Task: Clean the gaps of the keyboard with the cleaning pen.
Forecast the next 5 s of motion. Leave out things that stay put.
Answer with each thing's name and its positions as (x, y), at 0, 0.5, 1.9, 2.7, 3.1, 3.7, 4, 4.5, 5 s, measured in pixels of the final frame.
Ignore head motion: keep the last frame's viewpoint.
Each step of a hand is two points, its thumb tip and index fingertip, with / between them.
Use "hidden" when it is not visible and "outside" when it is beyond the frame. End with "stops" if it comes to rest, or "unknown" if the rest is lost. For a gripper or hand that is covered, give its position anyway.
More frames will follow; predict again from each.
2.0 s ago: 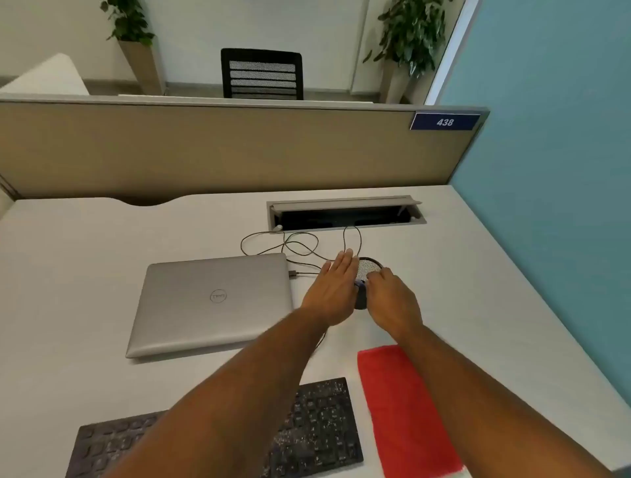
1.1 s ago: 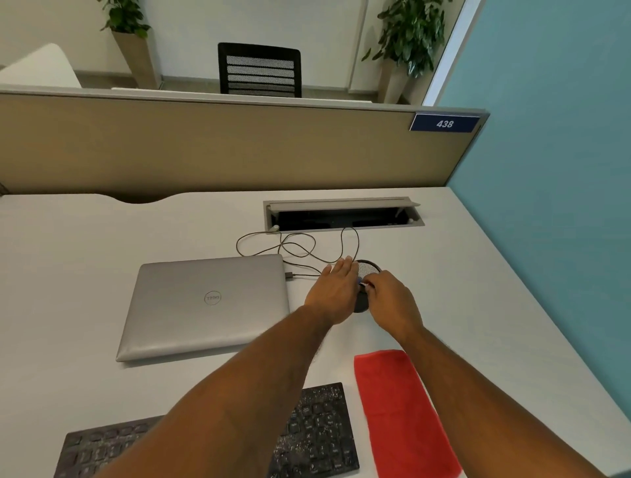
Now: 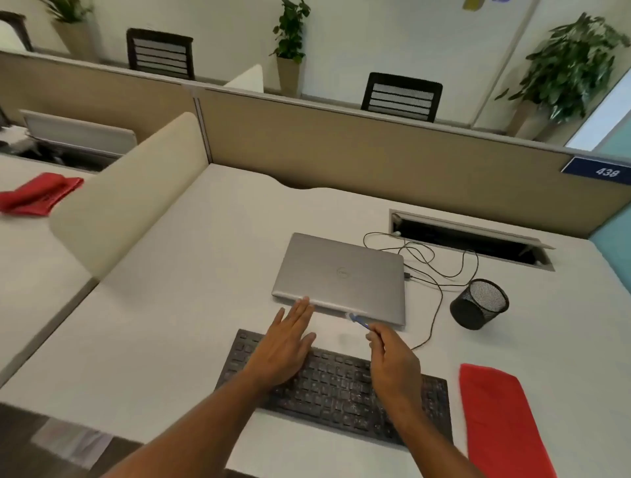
blue cleaning pen: (362, 322) (279, 339) (218, 367) (220, 354) (218, 386) (235, 346) (224, 337) (225, 336) (213, 358)
left hand: (312, 331)/(311, 300) (228, 351)/(229, 323) (207, 365)/(212, 333) (219, 406)/(235, 321) (220, 406)/(235, 322) (221, 409)/(236, 320) (218, 409)/(236, 319) stops
right hand: (371, 336)/(369, 326) (292, 343)/(289, 342) (237, 374)/(223, 365) (235, 358)/(219, 347) (236, 390)/(225, 378) (245, 348)/(239, 344) (238, 349)/(227, 329) (240, 340)/(232, 331) (229, 366)/(220, 349)

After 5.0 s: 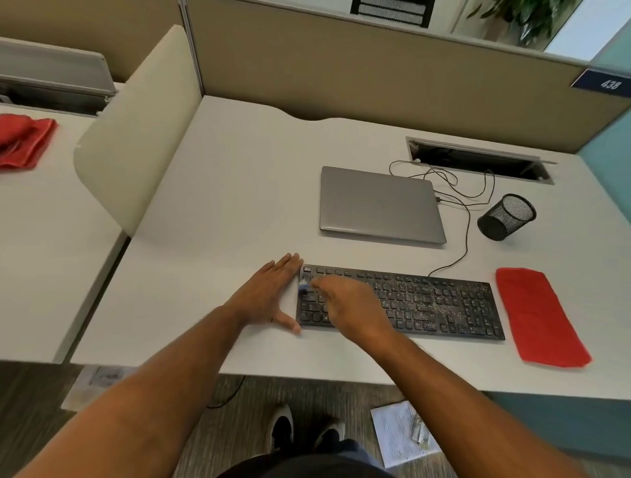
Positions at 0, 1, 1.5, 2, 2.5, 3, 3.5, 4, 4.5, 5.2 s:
blue cleaning pen: (307, 287) (304, 321) (308, 325) (319, 307) (327, 310) (325, 311) (317, 312) (320, 309) (325, 302) (330, 290)
right hand: (323, 292)/(308, 278) (323, 331)/(309, 320) (330, 335)/(314, 324) (336, 309)/(322, 301) (343, 307)/(331, 298) (343, 305)/(327, 296) (339, 326)/(319, 310) (341, 310)/(325, 298) (341, 302)/(326, 292) (344, 286)/(333, 280)

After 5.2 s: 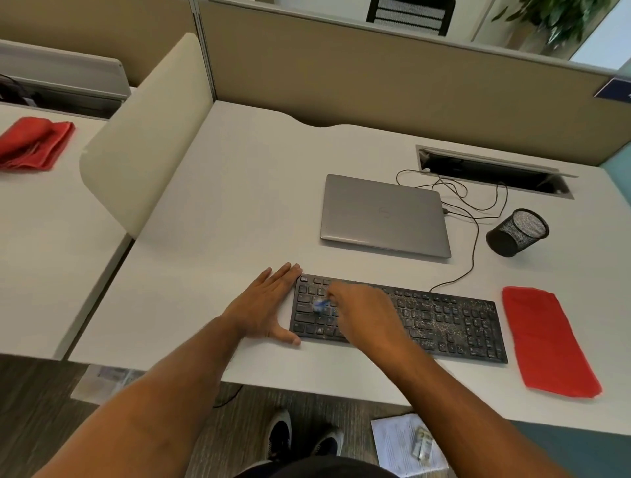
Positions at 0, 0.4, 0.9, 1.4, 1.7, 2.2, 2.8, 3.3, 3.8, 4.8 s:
blue cleaning pen: (322, 304) (330, 302) (326, 299) (318, 308) (317, 309) (308, 278) (304, 267) (313, 282) (307, 282) (312, 286)
right hand: (337, 300)/(326, 293) (340, 300)/(334, 298) (343, 297)/(330, 290) (335, 300)/(321, 291) (333, 302)/(319, 296) (325, 277)/(315, 270) (321, 266)/(309, 259) (327, 280)/(318, 278) (322, 279)/(312, 276) (325, 283)/(316, 281)

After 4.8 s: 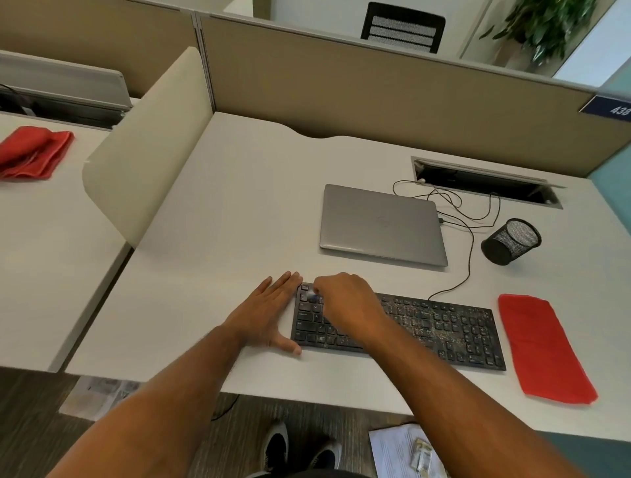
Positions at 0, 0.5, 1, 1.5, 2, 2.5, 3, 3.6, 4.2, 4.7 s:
blue cleaning pen: (314, 295) (305, 285) (322, 293) (343, 289) (328, 278) (327, 290) (341, 296) (330, 286) (326, 283) (345, 290)
right hand: (326, 292)/(317, 290) (322, 284)/(309, 280) (339, 289)/(329, 287) (350, 282)/(345, 277) (349, 281)/(333, 272) (348, 292)/(333, 291) (351, 289)/(343, 287) (344, 281)/(334, 279) (335, 276)/(326, 275) (353, 286)/(345, 284)

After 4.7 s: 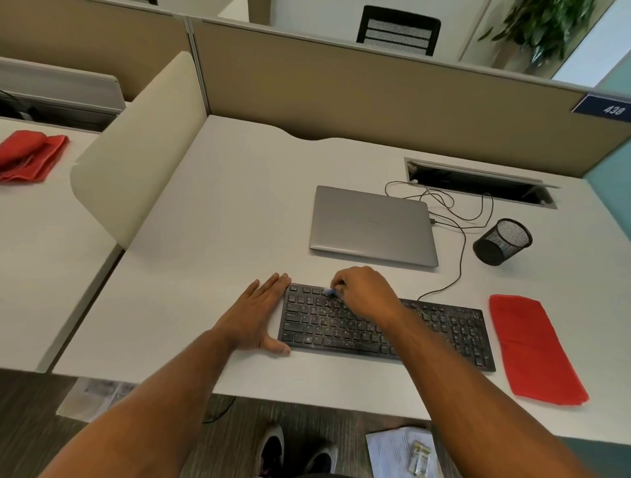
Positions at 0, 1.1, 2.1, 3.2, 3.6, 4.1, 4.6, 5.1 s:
blue cleaning pen: (332, 291) (346, 296) (372, 301) (360, 295) (367, 295) (366, 305) (379, 294) (365, 296)
right hand: (340, 286)/(333, 285) (357, 287)/(347, 289) (377, 297)/(375, 296) (374, 295)/(359, 289) (378, 293)/(364, 291) (375, 294)/(367, 296) (389, 288)/(385, 291) (364, 295)/(364, 282)

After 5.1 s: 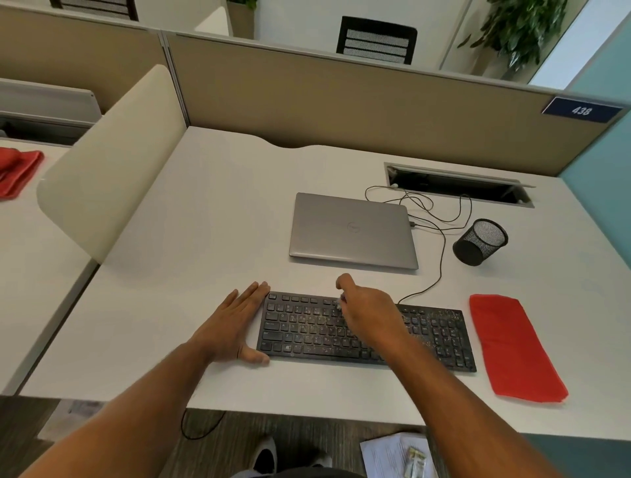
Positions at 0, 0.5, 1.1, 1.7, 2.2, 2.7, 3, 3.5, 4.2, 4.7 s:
blue cleaning pen: (342, 302) (345, 300) (366, 293) (351, 302) (353, 308) (375, 309) (372, 308) (366, 311) (367, 309) (382, 310)
right hand: (342, 300)/(341, 287) (353, 292)/(348, 294) (374, 287)/(369, 289) (359, 301)/(351, 301) (361, 301)/(354, 304) (385, 300)/(379, 304) (381, 305)/(377, 307) (374, 300)/(369, 306) (378, 305)/(370, 307) (391, 305)/(387, 308)

